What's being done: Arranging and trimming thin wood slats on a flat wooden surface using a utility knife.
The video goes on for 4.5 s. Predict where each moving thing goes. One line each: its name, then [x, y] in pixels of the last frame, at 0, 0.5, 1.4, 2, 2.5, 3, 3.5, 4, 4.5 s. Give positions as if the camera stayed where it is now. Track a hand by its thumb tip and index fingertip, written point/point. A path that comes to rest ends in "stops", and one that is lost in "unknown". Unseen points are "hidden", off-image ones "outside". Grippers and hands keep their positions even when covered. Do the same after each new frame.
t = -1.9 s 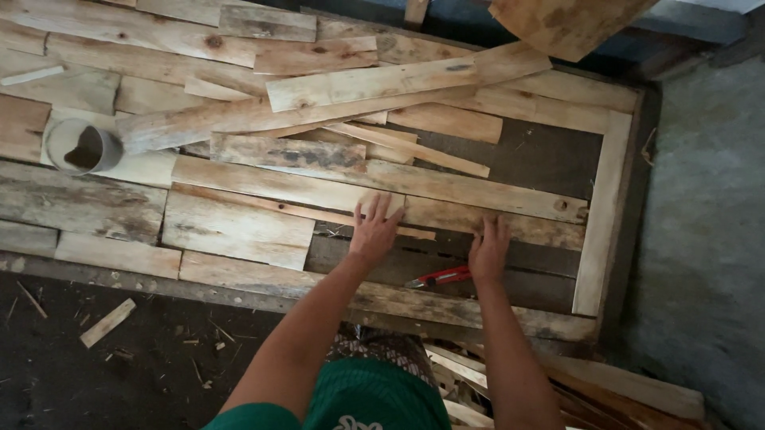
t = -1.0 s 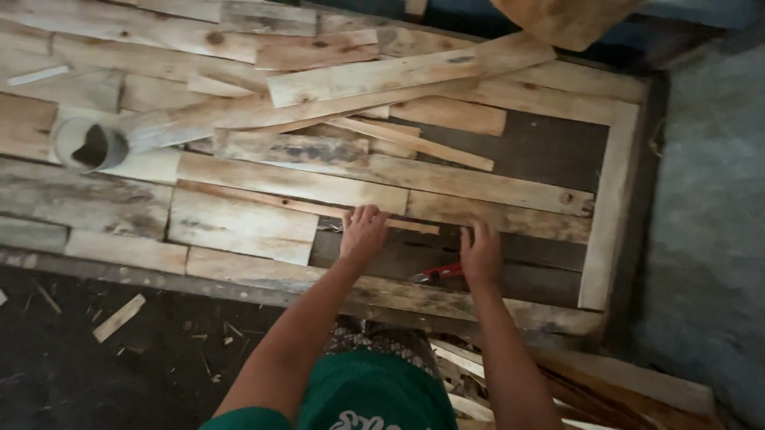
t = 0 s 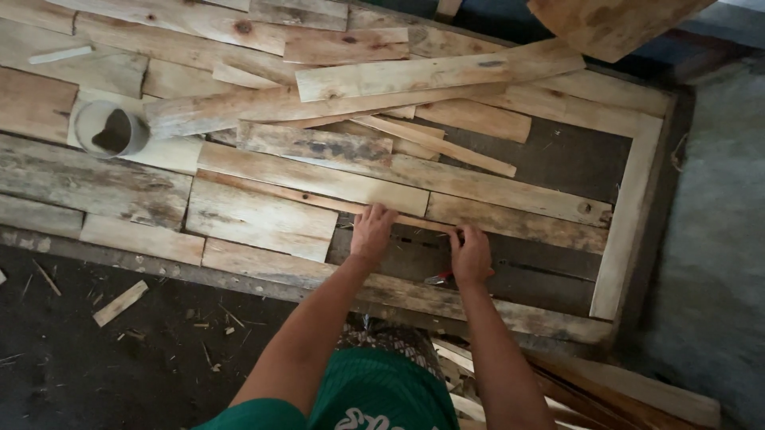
left hand: [389, 223]/[394, 214] [383, 221]/[385, 213] [299, 219]/[291, 194] [300, 218]/[292, 193] [302, 220]/[289, 193] [302, 220]/[290, 193] [305, 220]/[295, 193] [316, 223]/[315, 195] [319, 229]/[317, 198]
right hand: [451, 231]/[460, 228] [441, 228]/[452, 231] [327, 235]/[337, 228] [328, 234]/[337, 229] [328, 234]/[335, 227] [330, 233]/[339, 226] [396, 227]/[399, 221] [458, 273]/[451, 254] [459, 272]/[458, 261]

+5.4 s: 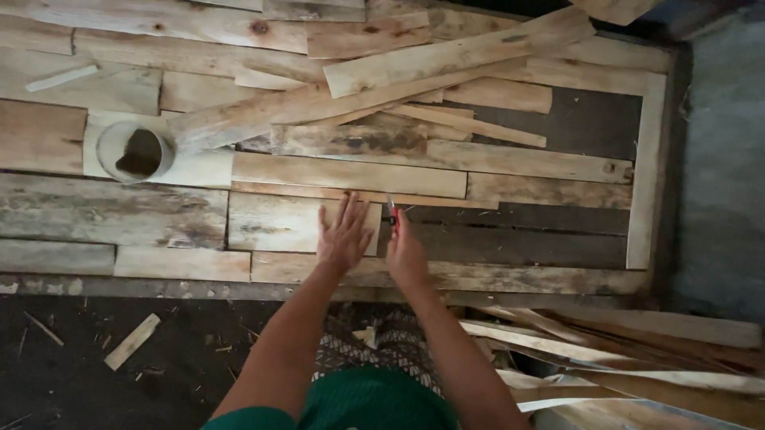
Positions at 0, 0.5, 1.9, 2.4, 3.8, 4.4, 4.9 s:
red utility knife: [393, 217] [399, 254] [391, 224] [389, 221] stops
right hand: [390, 234]/[400, 208] [376, 282]/[399, 243] [384, 249]/[396, 216] [381, 243]/[392, 213] [375, 241]/[392, 206] [375, 239]/[391, 206] [377, 245]/[392, 211]

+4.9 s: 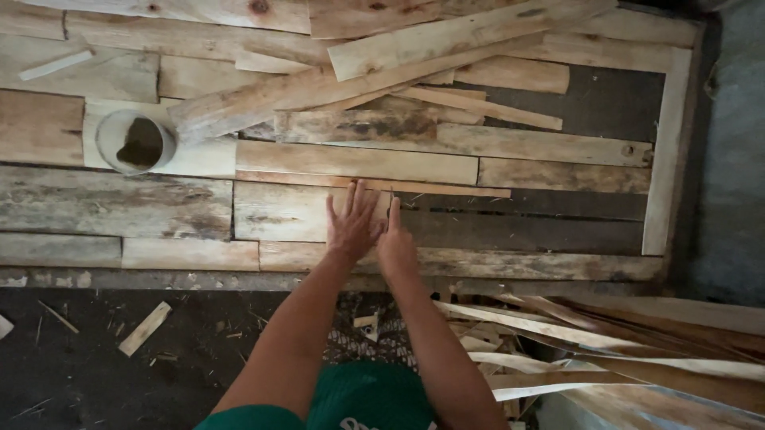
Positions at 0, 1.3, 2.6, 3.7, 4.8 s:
red utility knife: [393, 205] [396, 199] [399, 198] [397, 197] [421, 184]
narrow orange wood strip with dark knot: [372, 184] [372, 183] [372, 182] [374, 178] [317, 169]
right hand: [385, 231]/[400, 196] [392, 227]/[404, 193] [393, 224]/[406, 191] [389, 225]/[403, 191] [432, 190]/[436, 183]

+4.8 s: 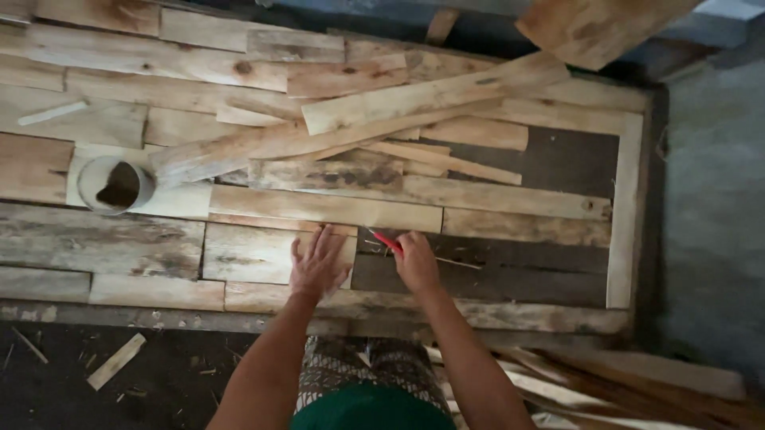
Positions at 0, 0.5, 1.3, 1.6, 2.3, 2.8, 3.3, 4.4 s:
red utility knife: [386, 241] [404, 165] [375, 172] [436, 201] [431, 230] [432, 217] stops
short narrow wood offcut: [440, 258] [364, 184] [239, 93] stops
pale slat with grey knot: [404, 100] [404, 100] [404, 100] [404, 100] [404, 100] [409, 103] [395, 87] [322, 71]
long slat with whitish end: [359, 133] [359, 133] [359, 133] [359, 133] [359, 133] [363, 135] [356, 127] [354, 116]
left hand: [349, 267]/[341, 234] [351, 263]/[345, 231] [352, 269]/[345, 237] [351, 266]/[346, 232] [375, 177]/[362, 160] [331, 124]/[310, 126] [298, 113]/[300, 113] [276, 128]/[276, 135]
right hand: [394, 249]/[398, 242] [384, 163]/[387, 168] [363, 182]/[363, 192] [430, 211]/[432, 210] [432, 229]/[438, 227] [467, 102]/[454, 115] [441, 94]/[438, 103] [447, 100]/[442, 101]

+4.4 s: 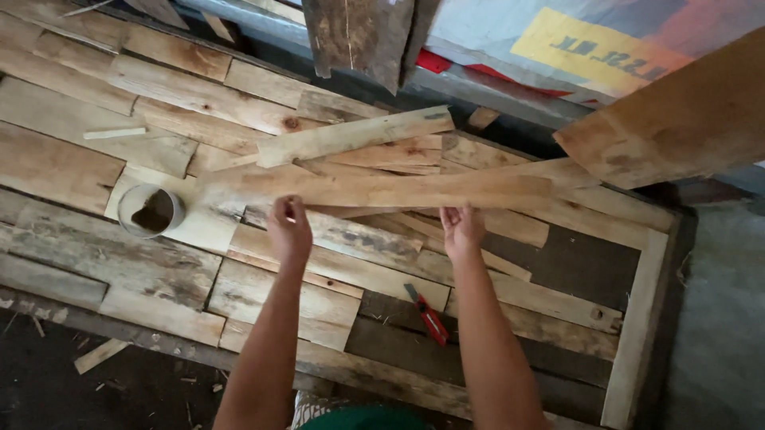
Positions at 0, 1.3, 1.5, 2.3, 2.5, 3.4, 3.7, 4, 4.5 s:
long slat with whitish end: [377, 190] [383, 321] stops
long tan slat with knots and split end: [377, 211] [452, 199] [447, 195] [448, 184] [453, 183] [433, 219] [435, 208] stops
short tan slat with a knot: [502, 223] [502, 223] [502, 223] [508, 227] [511, 231] [462, 327] stops
long thin pale wood strip: [440, 236] [440, 236] [440, 236] [440, 236] [440, 236] [440, 236] [457, 232] [454, 232] [442, 262]
left hand: [298, 197]/[297, 202] [425, 245]/[423, 233] [428, 238]/[428, 210] [412, 198]/[415, 192] [413, 191]/[414, 190] [412, 203]/[399, 210] [407, 197]/[394, 204] stops
right hand: [468, 197]/[463, 196] [507, 340]/[497, 354] [535, 282]/[538, 281] [554, 247]/[551, 249] [558, 253]/[558, 251] [506, 267]/[510, 256] [483, 248]/[488, 229] [486, 250]/[488, 232] [489, 272]/[493, 268]

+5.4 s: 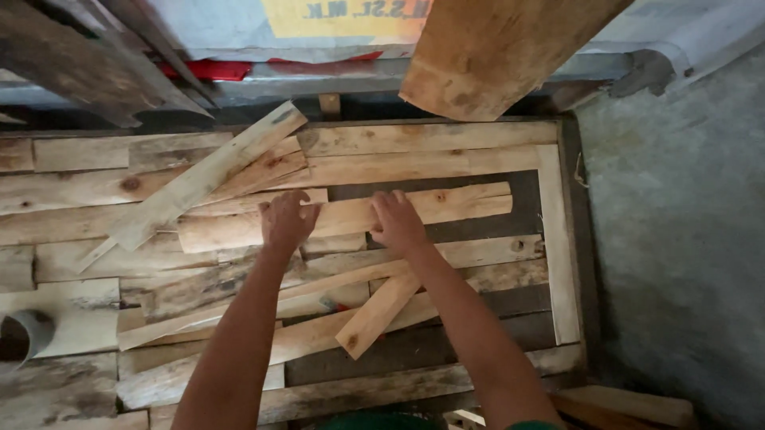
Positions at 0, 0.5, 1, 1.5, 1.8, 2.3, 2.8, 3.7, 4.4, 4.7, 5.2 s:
long tan slat with knots and split end: [349, 216] [369, 211] [379, 204] [382, 203] stops
left hand: [318, 207]/[307, 201] [320, 235]/[313, 199] [329, 228]/[324, 194] [333, 226]/[326, 193] [332, 226]/[327, 195] [327, 226]/[317, 200] [323, 228]/[321, 199] [323, 228]/[321, 199] [322, 230]/[317, 201] [324, 228]/[320, 204] [321, 231]/[318, 208]
right hand: [373, 228]/[375, 201] [391, 227]/[394, 191] [400, 223]/[401, 190] [403, 220]/[405, 189] [401, 221]/[404, 190] stops

